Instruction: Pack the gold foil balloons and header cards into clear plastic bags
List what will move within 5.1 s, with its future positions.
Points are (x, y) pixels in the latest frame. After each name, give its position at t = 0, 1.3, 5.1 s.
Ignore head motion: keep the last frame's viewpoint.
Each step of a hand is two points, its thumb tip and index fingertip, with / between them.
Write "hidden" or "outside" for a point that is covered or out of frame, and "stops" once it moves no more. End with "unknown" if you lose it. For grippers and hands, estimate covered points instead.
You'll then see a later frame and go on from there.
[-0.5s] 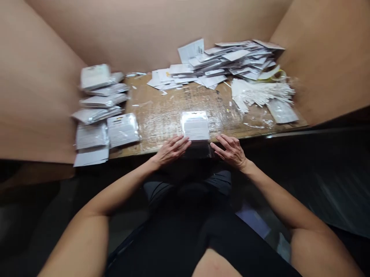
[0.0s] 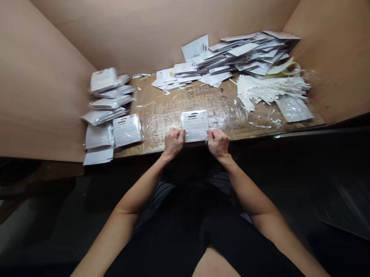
clear bag of balloon cards: (195, 126) (91, 84) (91, 84)
left hand: (183, 130)/(182, 140) (165, 74)/(166, 76) (164, 80)/(169, 75)
right hand: (209, 131)/(209, 136) outside (177, 71)/(182, 68)

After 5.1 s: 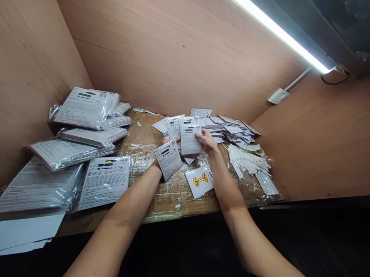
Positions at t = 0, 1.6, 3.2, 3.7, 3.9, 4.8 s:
stack of gold balloon cards: (190, 136) (189, 123) (235, 158) (191, 137) (187, 136) (187, 136)
white balloon card with printed back: (168, 159) (164, 158) (160, 156) (167, 165) (170, 166) (172, 173)
left hand: (182, 136)/(185, 131) (177, 129)/(175, 125) (175, 132)/(172, 130) (187, 138)/(187, 136) (183, 137)/(182, 128) (181, 135)/(181, 133)
right hand: (196, 133)/(197, 129) (196, 124)/(193, 118) (238, 156)/(238, 159) (194, 134)/(193, 132) (192, 134)/(192, 134) (194, 131)/(195, 130)

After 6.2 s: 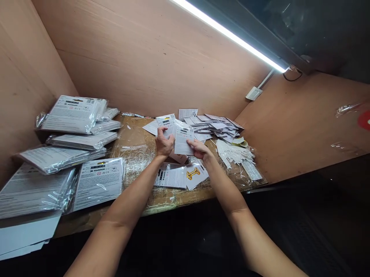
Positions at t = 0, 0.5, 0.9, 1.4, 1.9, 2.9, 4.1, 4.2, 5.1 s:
stack of gold balloon cards: (179, 136) (189, 133) (188, 136) (198, 126) (193, 146) (219, 168) stops
gold letter I balloon card: (195, 175) (195, 175) (195, 175) (195, 175) (195, 175) (195, 173) (153, 132) (155, 133) (170, 135)
gold letter I balloon card: (179, 158) (179, 158) (179, 158) (179, 158) (179, 158) (179, 158) (179, 158) (179, 158) (186, 140)
gold letter I balloon card: hidden hidden hidden hidden hidden (189, 142) (189, 132) (189, 134) hidden
left hand: (173, 136)/(167, 129) (179, 138)/(173, 132) (178, 137)/(179, 134) (181, 133)/(179, 133) (180, 147)/(178, 137) (174, 165)/(170, 159) (150, 129)/(149, 126) (153, 130)/(152, 127) (164, 133)/(169, 132)
right hand: (184, 141)/(184, 140) (191, 139)/(190, 138) (191, 139)/(190, 138) (196, 133)/(196, 129) (185, 150)/(185, 143) (196, 173)/(204, 166) (192, 136)/(193, 135) (192, 132)/(194, 133) (187, 129)/(187, 131)

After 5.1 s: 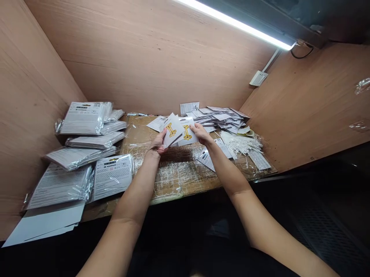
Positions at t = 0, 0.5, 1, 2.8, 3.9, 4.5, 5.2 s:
stack of gold balloon cards: (212, 155) (212, 155) (212, 155) (212, 155) (245, 173) (266, 174) (237, 177)
gold letter I balloon card: (172, 130) (173, 129) (183, 137) (140, 124) (213, 173) hidden hidden
gold letter I balloon card: (187, 132) (190, 137) (197, 117) hidden hidden hidden hidden
left hand: (166, 128)/(171, 127) (167, 126)/(171, 125) (182, 135)/(180, 130) (133, 123)/(138, 117) (205, 165)/(204, 163) (200, 155)/(186, 141) (197, 175)/(192, 162)
right hand: (188, 123)/(188, 124) (198, 129)/(199, 129) (201, 109)/(202, 107) (174, 129)/(171, 129) (206, 150)/(211, 146) (211, 160)/(205, 143) (197, 176)/(200, 156)

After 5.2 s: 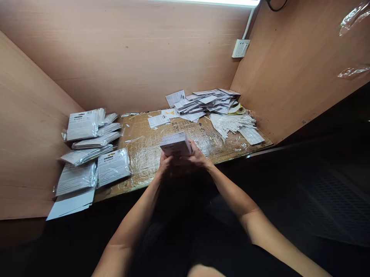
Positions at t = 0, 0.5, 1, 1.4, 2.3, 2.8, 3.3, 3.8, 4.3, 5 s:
stack of gold balloon cards: (176, 145) (182, 154) (183, 143) (181, 145) (178, 124) (174, 123) (167, 126) (168, 126) (169, 123) (170, 127)
left hand: (179, 157)/(175, 147) (175, 147)/(180, 145) (181, 143)/(179, 139) (180, 141)/(177, 139) (173, 124)/(175, 121) (170, 129)/(168, 124) (162, 125)/(161, 124) (159, 124)/(158, 124) (164, 126)/(159, 123) (163, 126)/(159, 124)
right hand: (180, 158)/(183, 141) (185, 154)/(182, 150) (203, 138)/(194, 136) (184, 147)/(189, 138) (181, 122)/(186, 121) (183, 119)/(185, 118) (177, 126)/(177, 126) (179, 126)/(180, 123) (180, 125)/(180, 123) (178, 129)/(178, 125)

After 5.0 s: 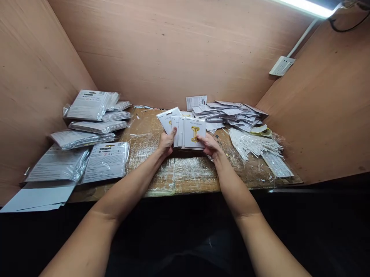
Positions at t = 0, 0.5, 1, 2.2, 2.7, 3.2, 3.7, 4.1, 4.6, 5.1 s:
stack of gold balloon cards: (186, 132) (197, 128) hidden (212, 140) (154, 116) (140, 125) (156, 126) (180, 131) (182, 132) (175, 131)
small bunch of balloon cards: hidden (163, 117) (162, 119) (149, 150) (149, 150) (148, 146) (185, 127) (182, 126) (213, 103) (190, 121)
left hand: (179, 128)/(175, 124) (177, 129)/(170, 121) (162, 118)/(161, 120) (188, 134)/(186, 128) (160, 119)/(158, 117) (144, 125)/(142, 122) (159, 124)/(156, 122) (177, 129)/(179, 128) (177, 131)/(177, 129) (174, 126)/(173, 127)
right hand: (196, 136)/(195, 132) (204, 131)/(203, 128) unknown

